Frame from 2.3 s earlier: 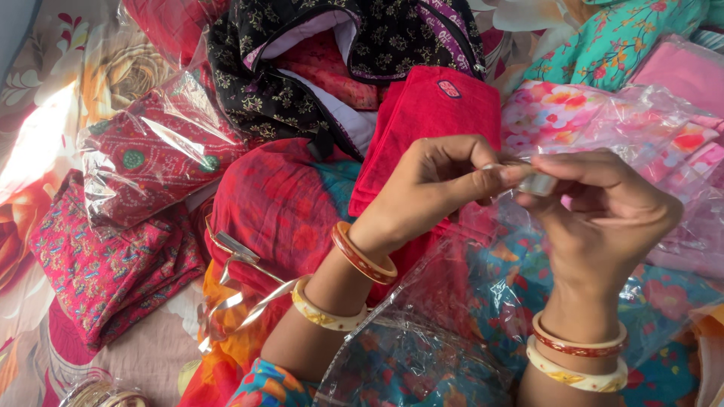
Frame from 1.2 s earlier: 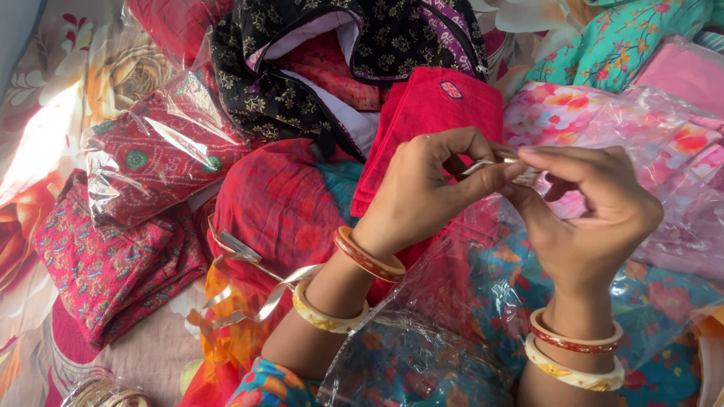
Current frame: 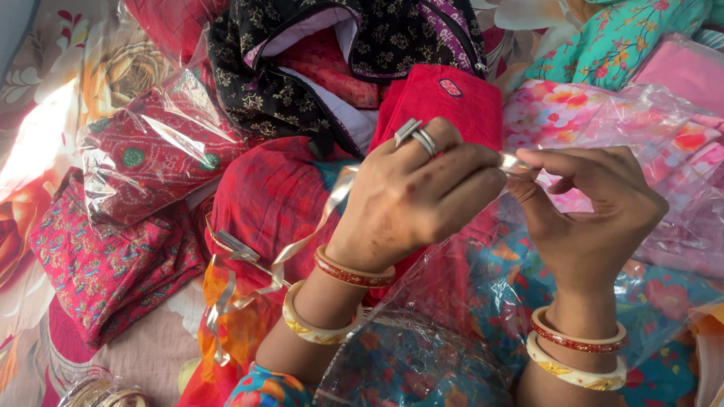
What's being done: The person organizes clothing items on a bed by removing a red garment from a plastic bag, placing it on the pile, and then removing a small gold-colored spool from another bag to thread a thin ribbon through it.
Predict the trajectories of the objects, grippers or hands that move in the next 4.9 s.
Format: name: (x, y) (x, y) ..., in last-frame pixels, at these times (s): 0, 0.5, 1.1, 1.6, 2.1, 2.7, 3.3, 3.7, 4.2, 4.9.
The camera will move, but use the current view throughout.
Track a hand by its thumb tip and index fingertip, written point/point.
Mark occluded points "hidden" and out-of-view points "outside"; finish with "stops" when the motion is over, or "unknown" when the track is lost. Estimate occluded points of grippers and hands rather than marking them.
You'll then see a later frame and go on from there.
small spool of shiny gold ribbon: (518, 165) (522, 167) (519, 168) (515, 175) (547, 194) (506, 167) (543, 185) (508, 171) (522, 182) (537, 187)
left hand: (480, 182)/(496, 170) (465, 165)/(483, 158) (486, 178)/(474, 126) (492, 170)/(467, 163) (517, 191)/(492, 200) (511, 178)/(478, 173) (506, 187)/(486, 191) (505, 185)/(474, 179) (500, 176)/(482, 183) (502, 186)/(478, 192)
right hand: (502, 161)/(525, 155) (504, 165)/(532, 150) (502, 169)/(528, 145) (500, 178)/(525, 155) (535, 211)/(561, 177) (516, 171)/(516, 151) (524, 193)/(545, 163) (512, 173)/(513, 147) (497, 191)/(522, 159) (523, 191)/(546, 165)

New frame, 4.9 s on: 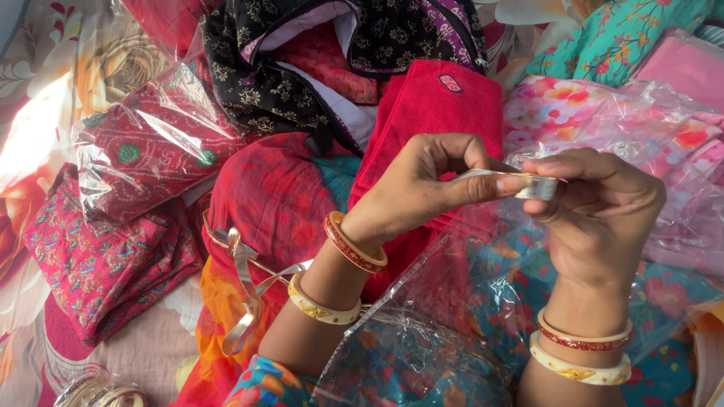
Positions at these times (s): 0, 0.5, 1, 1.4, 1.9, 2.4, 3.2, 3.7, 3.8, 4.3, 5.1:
small spool of shiny gold ribbon: (537, 187) (507, 165) (540, 175) (517, 163) (548, 183) (514, 164) (531, 172) (528, 169) (531, 165) (545, 160) (536, 163)
left hand: (502, 185)/(478, 191) (512, 180)/(476, 166) (508, 177)/(483, 184) (513, 178)/(476, 169) (497, 169)/(488, 181) (502, 175)/(489, 168) (502, 165)/(499, 176) (498, 158)/(500, 167) (492, 150)/(497, 158) (495, 161)/(500, 150) (506, 164)/(472, 161)
right hand: (523, 190)/(547, 164) (510, 173)/(517, 156) (526, 178)/(552, 160) (519, 165)/(523, 148) (534, 198)/(561, 168) (515, 167)/(525, 154) (515, 176)/(545, 149) (516, 164)/(541, 149) (520, 165)/(549, 146) (531, 156)/(561, 145) (528, 158)/(551, 143)

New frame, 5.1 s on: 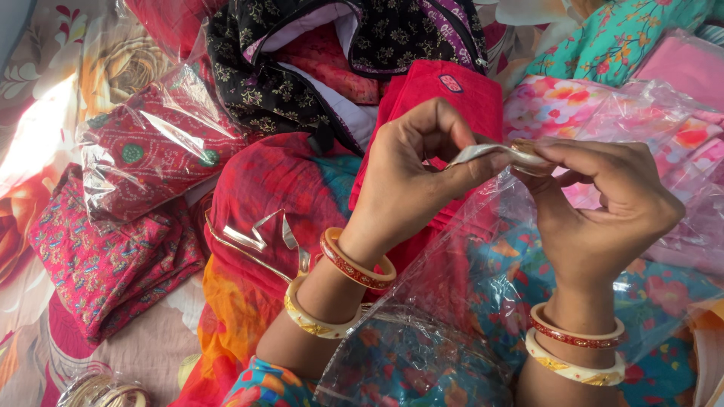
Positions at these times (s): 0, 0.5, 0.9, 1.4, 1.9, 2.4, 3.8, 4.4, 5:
small spool of shiny gold ribbon: (532, 158) (540, 173) (534, 188) (542, 186) (526, 162) (584, 147) (552, 169) (536, 168) (531, 199)
left hand: (501, 159)/(469, 157) (493, 168)/(498, 155) (497, 171)/(496, 168) (508, 174)/(501, 175) (508, 171)/(484, 171) (362, 105)/(363, 109) (504, 213)/(514, 191) (495, 173)/(485, 165) (495, 188)/(481, 192)
right hand: (524, 154)/(546, 139) (532, 177)/(562, 159) (525, 206)/(555, 179) (515, 196)/(543, 171) (535, 164)/(532, 148) (566, 155)/(598, 139) (553, 167)/(569, 148) (529, 163)/(546, 152) (513, 210)/(540, 179)

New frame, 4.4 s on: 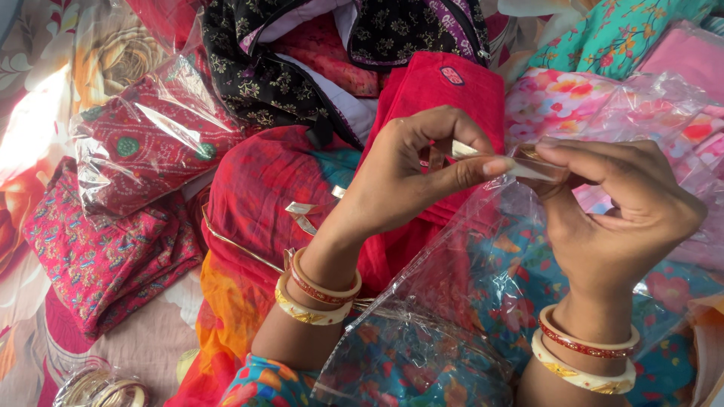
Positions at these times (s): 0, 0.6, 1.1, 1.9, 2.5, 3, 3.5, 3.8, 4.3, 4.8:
small spool of shiny gold ribbon: (539, 165) (533, 199) (523, 173) (545, 184) (532, 170) (543, 175) (520, 168) (543, 175) (514, 160) (546, 171)
left hand: (496, 171)/(486, 162) (496, 187)/(481, 191) (500, 170)/(484, 168) (501, 173)/(485, 179) (500, 167)/(480, 164) (505, 167)/(487, 170) (503, 165)/(482, 162) (496, 162)/(486, 160) (505, 161)/(475, 155) (500, 164)/(489, 167)
right hand: (531, 159)/(550, 149) (515, 210)/(543, 177) (506, 180)/(538, 156) (524, 188)/(554, 158) (519, 160)/(533, 150) (524, 188)/(561, 158) (518, 165)/(525, 148) (529, 180)/(566, 152) (512, 164)/(526, 142) (532, 178)/(559, 147)

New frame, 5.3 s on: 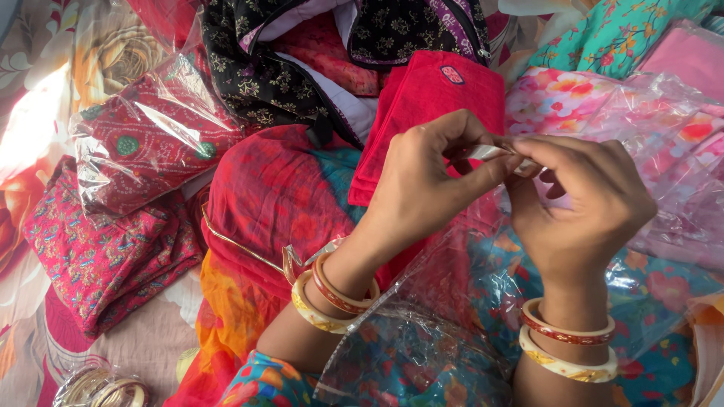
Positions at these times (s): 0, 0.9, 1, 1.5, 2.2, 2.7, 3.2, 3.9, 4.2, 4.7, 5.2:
small spool of shiny gold ribbon: (519, 159) (547, 172) (554, 180) (516, 155) (519, 158) (538, 170) (514, 157) (526, 157) (526, 164) (543, 171) (522, 155)
left hand: (505, 162)/(484, 153) (497, 166)/(494, 160) (502, 177)/(496, 173) (509, 168)/(487, 157) (502, 156)/(478, 154) (500, 163)/(497, 157) (489, 164)/(475, 148) (500, 145)/(489, 139) (505, 156)/(488, 153) (500, 160)/(491, 161) (499, 147)/(478, 150)
right hand: (515, 156)/(521, 141) (521, 178)/(555, 149) (527, 187)/(561, 159) (518, 150)/(522, 143) (508, 152)/(529, 139) (510, 173)/(541, 148) (501, 154)/(520, 144) (504, 157)/(533, 140) (505, 157)/(527, 141) (541, 195)/(553, 165) (504, 162)/(535, 136)

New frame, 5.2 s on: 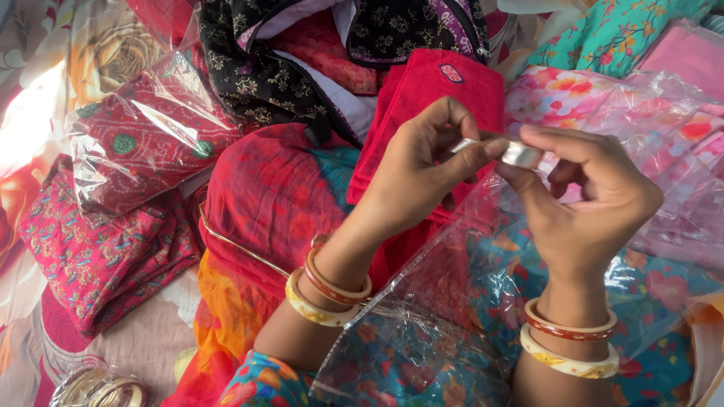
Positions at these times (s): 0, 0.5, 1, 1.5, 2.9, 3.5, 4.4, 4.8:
small spool of shiny gold ribbon: (520, 154) (529, 158) (513, 158) (525, 151) (535, 158) (537, 166) (536, 151) (546, 145)
left hand: (497, 146)/(476, 149) (482, 153)/(472, 153) (496, 149)/(469, 151) (504, 145)/(472, 154) (488, 152)/(477, 153) (493, 154)/(482, 154) (485, 146)/(474, 154) (486, 129)/(476, 143)
right hand: (503, 161)/(534, 135) (521, 168)/(550, 137) (508, 155)/(518, 137) (503, 156)/(526, 139) (530, 176)/(552, 148) (509, 169)/(538, 149) (525, 165)/(549, 149) (542, 164)/(566, 145)

